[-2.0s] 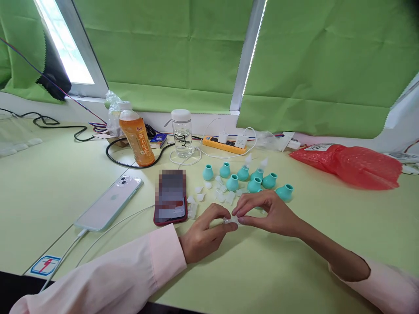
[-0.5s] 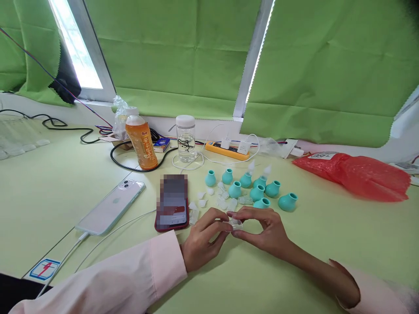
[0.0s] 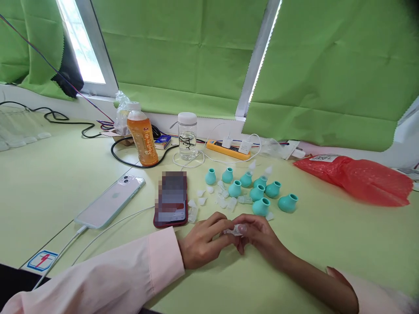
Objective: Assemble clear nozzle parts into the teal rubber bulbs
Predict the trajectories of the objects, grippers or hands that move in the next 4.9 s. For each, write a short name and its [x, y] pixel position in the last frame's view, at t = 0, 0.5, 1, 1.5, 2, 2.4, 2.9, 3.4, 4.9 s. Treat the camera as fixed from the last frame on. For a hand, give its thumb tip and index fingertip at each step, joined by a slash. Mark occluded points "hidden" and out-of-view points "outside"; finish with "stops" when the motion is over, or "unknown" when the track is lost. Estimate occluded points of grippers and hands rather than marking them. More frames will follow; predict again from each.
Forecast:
teal rubber bulb: [261, 207] [261, 207] [261, 207] [261, 207] [261, 207] [261, 207] [261, 207] [261, 207] [225, 232]
clear plastic nozzle tube: [234, 230] [237, 229] [237, 234] [253, 224] [271, 198] [272, 196] [273, 199] [274, 198] [244, 228]
left hand: [226, 235]/[237, 243] [231, 239]/[238, 223] [235, 241]/[243, 228] [223, 229]/[231, 225] [224, 229]/[231, 226] [224, 229]/[231, 227] [226, 229]/[232, 227] [227, 230]/[233, 227] [240, 240]/[237, 225]
right hand: [240, 224]/[233, 227] [243, 237]/[242, 231] [242, 240]/[244, 234] [252, 229]/[253, 220] [266, 198]/[271, 203] [266, 195]/[272, 201] [264, 198]/[276, 207] [265, 196]/[283, 207] [243, 230]/[246, 241]

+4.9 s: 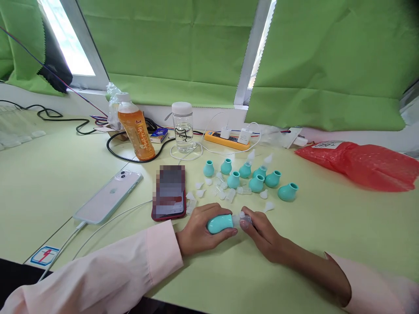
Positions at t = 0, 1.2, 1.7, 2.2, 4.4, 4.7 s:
teal rubber bulb: [221, 224] [221, 225] [216, 223] [216, 223] [298, 181] [297, 181]
clear plastic nozzle tube: [241, 220] [239, 222] [237, 217] [236, 218] [306, 171] [306, 172]
translucent white nozzle tip: [269, 206] [268, 210] [247, 214] [246, 215] [312, 166] [311, 167]
left hand: [237, 231]/[233, 217] [235, 230]/[234, 218] [233, 227]/[230, 215] [233, 228]/[232, 216] [221, 216]/[228, 209] [221, 218]/[230, 213]
right hand: [240, 221]/[243, 232] [269, 209]/[265, 210] [257, 217]/[265, 218] [255, 217]/[265, 215] [305, 166]/[314, 170] [308, 160]/[317, 149]

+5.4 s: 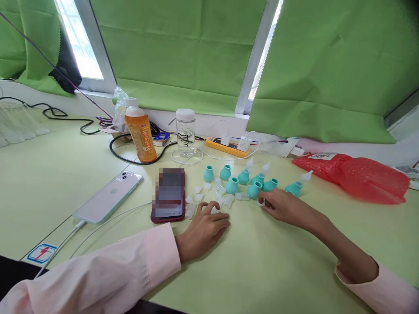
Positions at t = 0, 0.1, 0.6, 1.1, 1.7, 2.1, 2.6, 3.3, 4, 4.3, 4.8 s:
teal rubber bulb: [232, 186] [232, 186] [232, 186] [232, 186] [230, 193] [235, 219] [254, 219] stops
clear plastic nozzle tube: [242, 196] [242, 196] [242, 196] [235, 201] [234, 200] [240, 230] [239, 233] [237, 228] [239, 227] [238, 226] [238, 230]
translucent white nozzle tip: [259, 207] [259, 208] hidden hidden hidden hidden [248, 206] stops
left hand: [226, 226]/[232, 228] [225, 225]/[232, 228] [223, 225]/[230, 225] [222, 225]/[230, 223] [225, 225]/[225, 220] [226, 221]/[227, 220] [234, 227]/[236, 224] [233, 224]/[239, 219] [230, 235]/[244, 217] [228, 236]/[243, 219] [231, 242]/[246, 221]

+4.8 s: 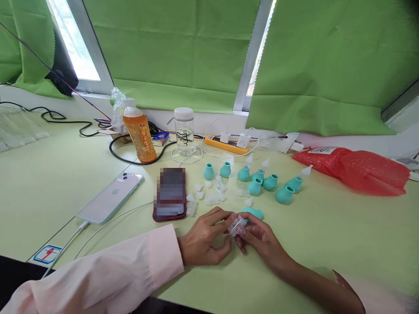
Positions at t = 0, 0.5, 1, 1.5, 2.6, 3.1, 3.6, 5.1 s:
teal rubber bulb: [253, 214] [253, 214] [253, 214] [253, 214] [224, 228] [225, 232] [228, 235] [219, 225]
clear plastic nozzle tube: [237, 225] [238, 224] [255, 200] [252, 208] [246, 225] [245, 229] [244, 232] [236, 220]
translucent white nozzle tip: [249, 202] [249, 202] [249, 202] [249, 202] [249, 202] [249, 202] [249, 202] [248, 217]
left hand: [232, 237]/[246, 217] [236, 236]/[242, 222] [232, 234]/[242, 215] [241, 244]/[243, 212] [242, 239]/[238, 228] [240, 242]/[238, 231] [241, 244]/[236, 232] [238, 227]/[234, 226]
right hand: [239, 226]/[235, 223] [239, 226]/[236, 220] [253, 209]/[253, 200] [254, 215]/[249, 209] [248, 233]/[242, 226] [246, 237]/[246, 239] [243, 238]/[247, 248] [253, 228]/[243, 217]

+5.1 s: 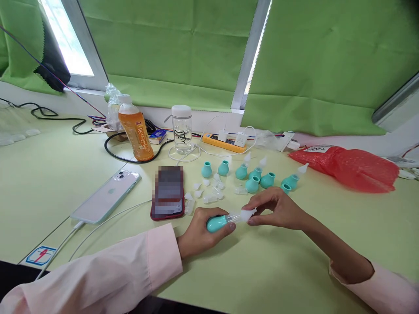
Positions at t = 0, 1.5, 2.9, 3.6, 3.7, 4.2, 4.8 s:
teal rubber bulb: [217, 223] [226, 188] [231, 178] stops
clear plastic nozzle tube: [234, 218] [241, 172] [236, 170] stops
translucent white nozzle tip: [246, 215] [249, 165] [238, 165] stops
clear plastic nozzle tube: [211, 199] [211, 199] [211, 199] hidden hidden hidden [221, 222]
left hand: [236, 225]/[232, 224] [217, 206]/[219, 193] [228, 239]/[235, 238] [213, 220]/[222, 214] [214, 217]/[220, 209] [219, 220]/[226, 210] [234, 232]/[234, 212]
right hand: [251, 226]/[241, 215] [249, 164]/[255, 174] [211, 197]/[207, 197] [213, 197]/[213, 198] [214, 194]/[214, 195] [232, 216]/[230, 215] [233, 223]/[224, 219]

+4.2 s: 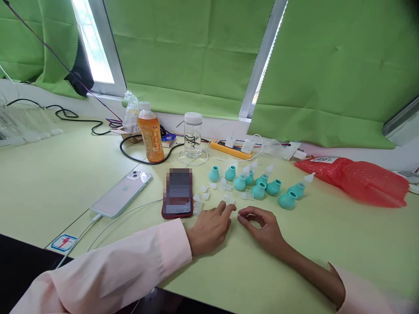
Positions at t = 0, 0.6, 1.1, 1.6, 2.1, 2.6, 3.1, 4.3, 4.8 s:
teal rubber bulb: [259, 190] [259, 190] [259, 190] [259, 190] [259, 190] [259, 190] [259, 190] [259, 193] [253, 219]
clear plastic nozzle tube: hidden [231, 221] [228, 219] [229, 219] [229, 220] [230, 224] [234, 219] [235, 213] [234, 210]
left hand: [227, 222]/[234, 212] [242, 233]/[242, 214] [241, 227]/[243, 218] [241, 229]/[243, 218] [242, 229]/[245, 221] [244, 233]/[244, 232] [243, 225]/[242, 206] [238, 210]/[238, 204] [237, 215]/[234, 204]
right hand: [240, 218]/[238, 217] [241, 224]/[232, 220] [242, 231]/[231, 214] [239, 232]/[234, 218] [239, 231]/[234, 220] [242, 238]/[232, 224] [241, 226]/[236, 216] [260, 195]/[265, 191] [246, 222]/[244, 214]

